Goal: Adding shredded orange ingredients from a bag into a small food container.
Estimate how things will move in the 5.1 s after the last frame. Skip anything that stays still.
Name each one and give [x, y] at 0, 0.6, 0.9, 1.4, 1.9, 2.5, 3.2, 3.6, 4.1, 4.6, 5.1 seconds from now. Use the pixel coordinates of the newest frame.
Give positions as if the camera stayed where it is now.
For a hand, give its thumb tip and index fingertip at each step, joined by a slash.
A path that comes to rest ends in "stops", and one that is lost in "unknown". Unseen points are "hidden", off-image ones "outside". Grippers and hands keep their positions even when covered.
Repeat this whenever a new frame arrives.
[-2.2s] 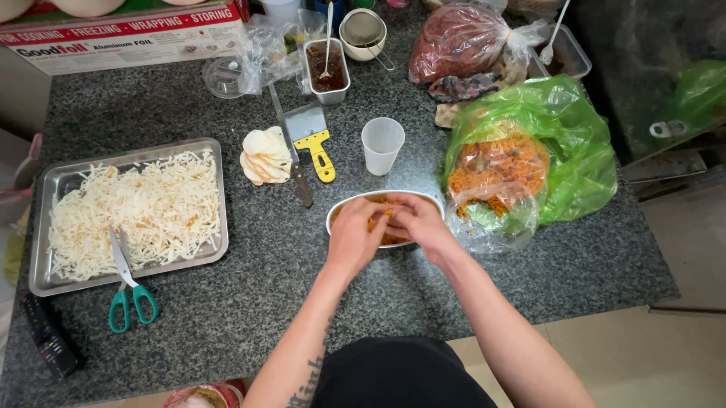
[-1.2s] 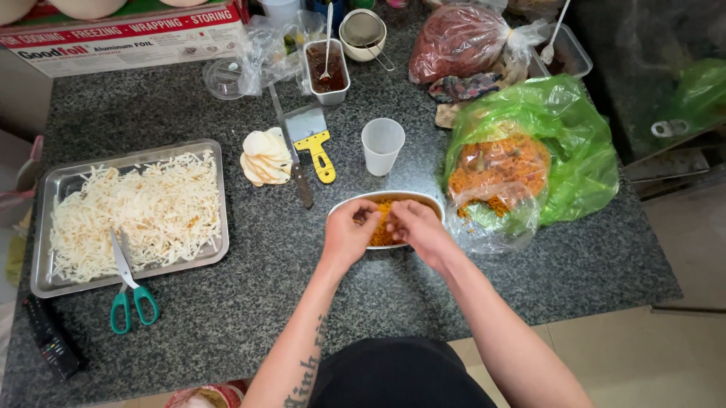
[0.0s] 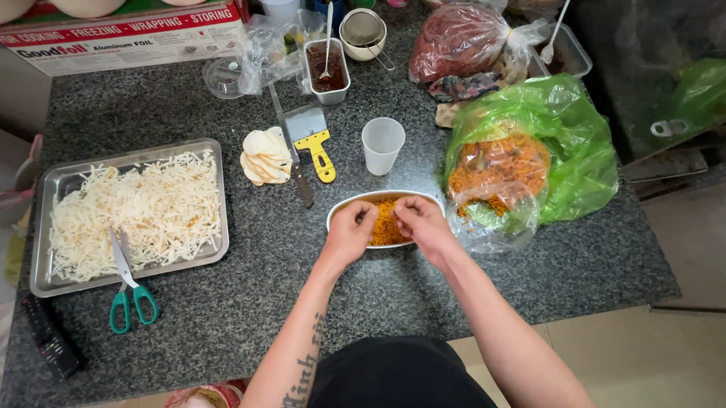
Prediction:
right hand: [396, 206]/[397, 206] [382, 214]/[382, 215] [388, 211]/[384, 216] [391, 210]/[387, 214] [395, 213]/[388, 218] [391, 217]/[386, 211] [389, 218]/[390, 195] [390, 217]/[388, 196] [391, 218]/[395, 195] [396, 213]/[394, 204] [388, 222]/[389, 218]

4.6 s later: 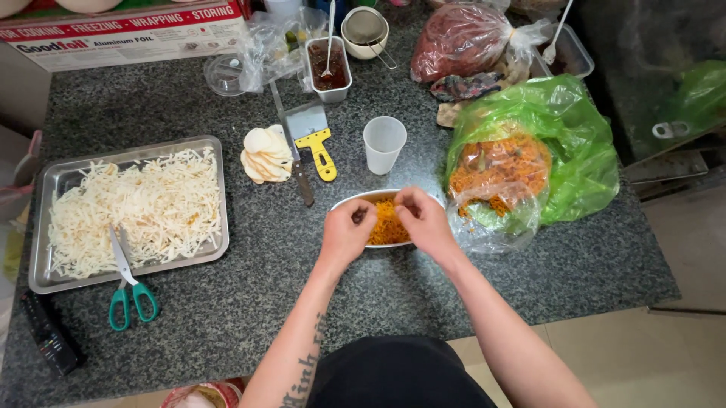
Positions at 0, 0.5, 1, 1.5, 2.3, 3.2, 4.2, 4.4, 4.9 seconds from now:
left hand: [374, 216]/[375, 214] [383, 220]/[381, 220] [375, 216]/[372, 218] [381, 219]/[379, 215] [371, 219]/[367, 217] [394, 229]/[392, 220] [375, 213]/[374, 219] [381, 216]/[379, 199] [378, 221]/[377, 220]
right hand: [397, 211]/[395, 202] [388, 220]/[390, 217] [394, 214]/[392, 211] [388, 222]/[388, 219] [395, 220]/[398, 218] [409, 191]/[392, 187] [393, 205]/[394, 200] [390, 208]/[391, 203] [400, 204]/[398, 195]

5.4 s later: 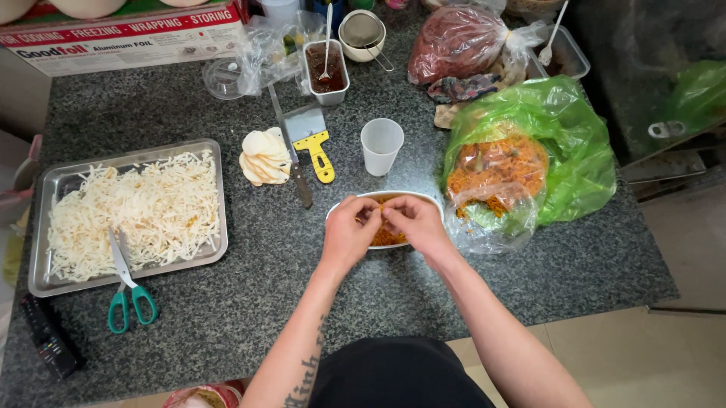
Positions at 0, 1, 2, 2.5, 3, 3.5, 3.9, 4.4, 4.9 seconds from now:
right hand: [386, 212]/[385, 205] [385, 218]/[384, 209] [387, 218]/[392, 216] [399, 210]/[396, 211] [391, 221]/[391, 216] [391, 216]/[394, 213] [401, 208]/[397, 209] [396, 207]/[389, 208] [395, 220]/[392, 218]

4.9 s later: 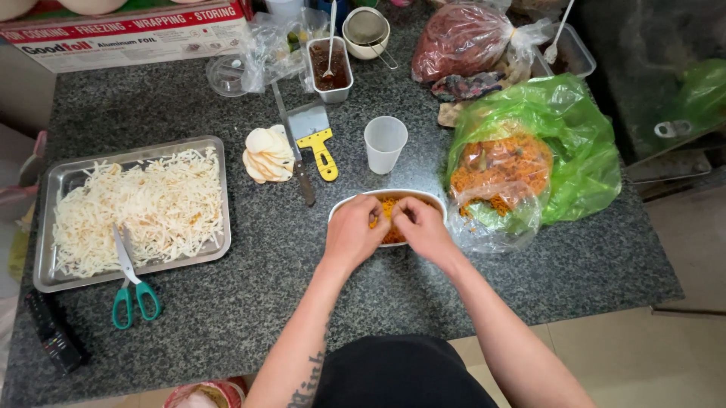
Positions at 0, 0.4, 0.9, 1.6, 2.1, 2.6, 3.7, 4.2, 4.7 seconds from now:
clear plastic bag of orange shreds: [499, 184] [499, 184] [499, 184] [506, 171] [506, 161] [503, 166] [509, 171] stops
clump of orange shreds: hidden hidden hidden hidden hidden hidden [510, 199] [505, 200] [450, 197]
left hand: [384, 218]/[378, 219] [359, 221]/[358, 221] [362, 219]/[362, 217] [370, 211]/[371, 206] [376, 210]/[377, 206] [377, 213]/[378, 209] [382, 214]/[383, 208] [384, 216]/[386, 212] [411, 206]/[420, 180]
right hand: [397, 217]/[393, 216] [408, 213]/[404, 204] [409, 221]/[409, 214] [484, 199]/[485, 194] [461, 201]/[470, 191] [460, 203]/[465, 187] [511, 205]/[510, 197] [510, 197]/[509, 203] [457, 186]/[460, 196]

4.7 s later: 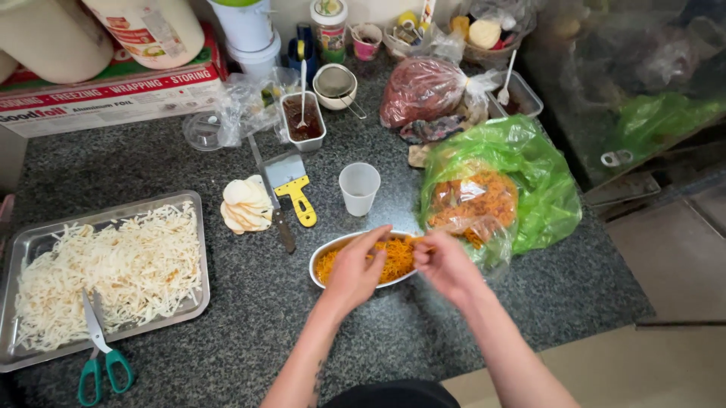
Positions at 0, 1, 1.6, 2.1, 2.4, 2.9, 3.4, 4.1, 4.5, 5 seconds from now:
clump of orange shreds: [420, 244] [366, 255] [365, 254] [366, 252] [363, 254] [368, 256] stops
left hand: [384, 256]/[390, 231] [356, 257]/[358, 246] [361, 260]/[362, 254] [360, 261]/[361, 256] [359, 262]/[355, 260] [357, 264]/[353, 263] [364, 265]/[361, 262] [362, 267]/[360, 263] [361, 265]/[358, 262] [367, 265]/[364, 264]
right hand: [425, 233]/[429, 242] [375, 241]/[372, 246] [367, 258]/[368, 256] [368, 258]/[367, 256] [367, 259]/[368, 264] [378, 252]/[375, 259] [371, 261]/[369, 256] [373, 262]/[371, 258] [378, 252]/[374, 256] [374, 253]/[372, 259]

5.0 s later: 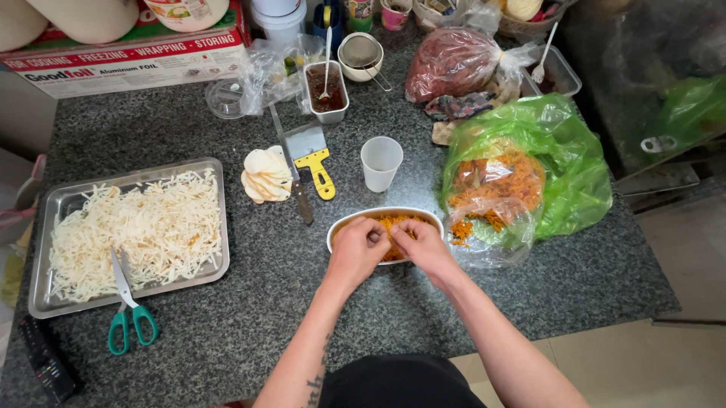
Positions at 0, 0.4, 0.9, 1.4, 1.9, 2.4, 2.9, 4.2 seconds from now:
clump of orange shreds: [389, 232] [384, 234] [389, 231] [387, 230] [386, 232] [386, 229] [384, 231] [408, 238]
left hand: [386, 241]/[383, 240] [379, 240]/[375, 237] [386, 240]/[383, 235] [384, 237]/[381, 238] [373, 233]/[369, 234] [383, 238]/[382, 234] [381, 241]/[379, 237] [371, 235]/[377, 230]
right hand: [393, 228]/[391, 235] [393, 234]/[389, 240] [394, 227]/[393, 232] [389, 230]/[388, 230] [396, 229]/[391, 232] [391, 235]/[390, 232] [386, 239]/[389, 237] [417, 213]/[397, 220]

